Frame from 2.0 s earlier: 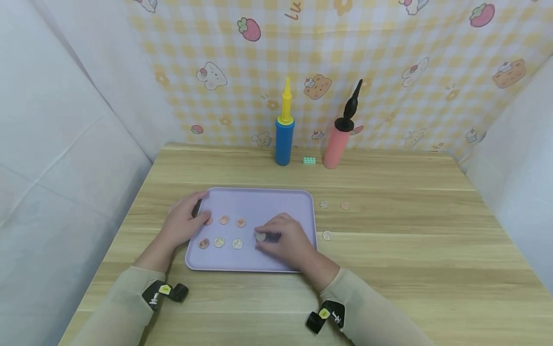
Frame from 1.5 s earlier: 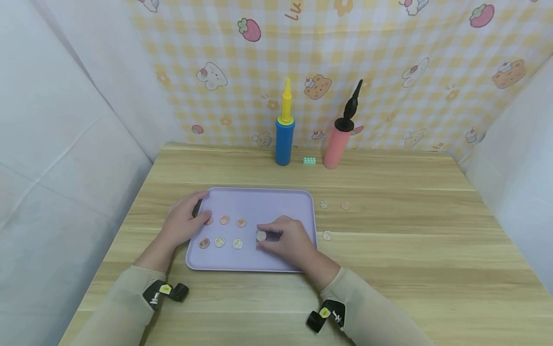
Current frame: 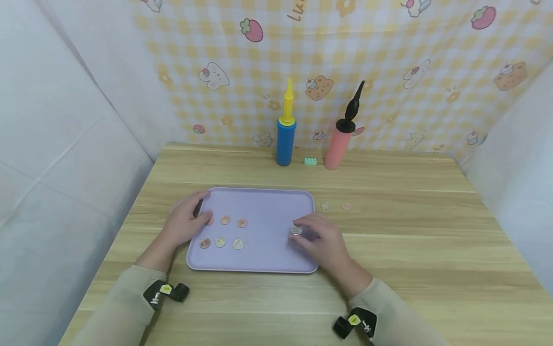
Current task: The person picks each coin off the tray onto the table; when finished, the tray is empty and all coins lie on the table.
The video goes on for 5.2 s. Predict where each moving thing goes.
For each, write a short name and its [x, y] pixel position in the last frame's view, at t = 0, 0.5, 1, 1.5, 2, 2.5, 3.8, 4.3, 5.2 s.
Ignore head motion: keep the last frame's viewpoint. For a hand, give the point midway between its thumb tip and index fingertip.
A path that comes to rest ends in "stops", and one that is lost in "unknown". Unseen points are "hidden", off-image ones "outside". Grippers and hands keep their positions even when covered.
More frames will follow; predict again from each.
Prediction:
silver coin: [296, 231] [321, 229] [347, 232] [351, 234] stops
right hand: [289, 232] [314, 233] [341, 234] [345, 236] [345, 239] [345, 238] [349, 229] [321, 231] [286, 228]

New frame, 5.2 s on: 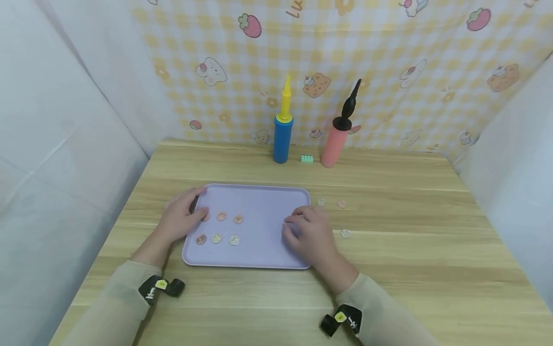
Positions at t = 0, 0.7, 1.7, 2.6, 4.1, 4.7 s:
silver coin: [234, 240] [234, 240] [237, 243] [236, 245] [239, 234] [241, 228]
right hand: [283, 224] [238, 235] [231, 246] [231, 248] [231, 236] [233, 230]

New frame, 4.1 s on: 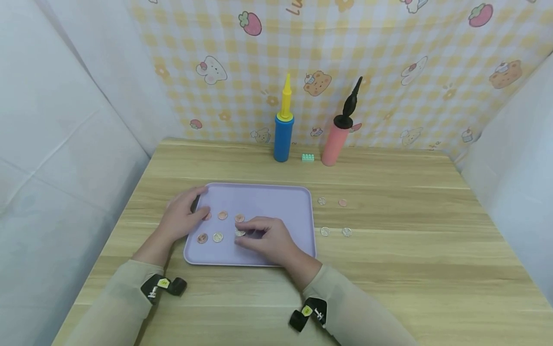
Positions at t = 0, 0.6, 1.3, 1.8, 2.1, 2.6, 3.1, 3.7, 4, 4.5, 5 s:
silver coin: [240, 233] [243, 227] [247, 222] [247, 228] [251, 226] [274, 219] [316, 198] [369, 201] hidden hidden hidden
right hand: [232, 235] [234, 229] [238, 225] [237, 231] [242, 229] [266, 221] [310, 200] [363, 199] stops

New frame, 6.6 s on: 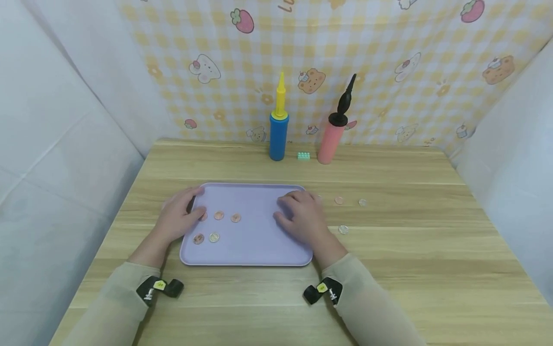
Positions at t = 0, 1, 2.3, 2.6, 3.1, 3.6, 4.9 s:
copper coin: [236, 218] [236, 218] [237, 223] [239, 225] [242, 228] hidden [237, 230]
right hand: [273, 207] [244, 220] [232, 227] [234, 225] [237, 230] [230, 234] [228, 232]

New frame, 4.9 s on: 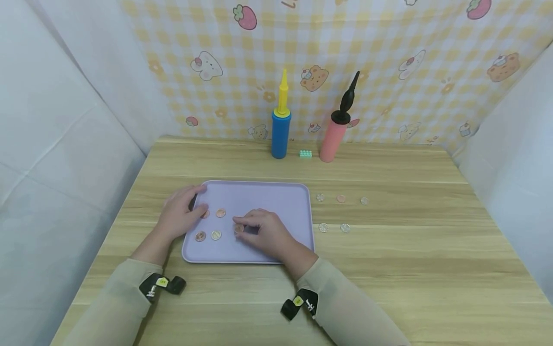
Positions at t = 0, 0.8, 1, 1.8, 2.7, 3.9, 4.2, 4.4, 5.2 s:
copper coin: [239, 228] [242, 233] [245, 232] [293, 227] [365, 219] [365, 228] stops
right hand: [230, 230] [234, 238] [237, 236] [287, 229] [360, 221] [363, 231] [362, 230] [361, 229] [328, 220]

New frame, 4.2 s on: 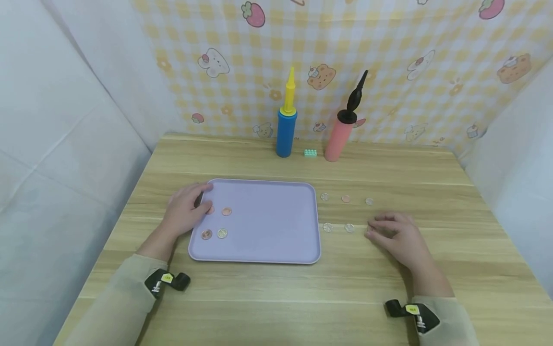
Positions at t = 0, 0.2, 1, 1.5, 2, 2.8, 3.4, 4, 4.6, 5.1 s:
right hand: [367, 230] [366, 229] [332, 220] [322, 221] [300, 225] [260, 229] [224, 234] [213, 234] [217, 236] [217, 238]

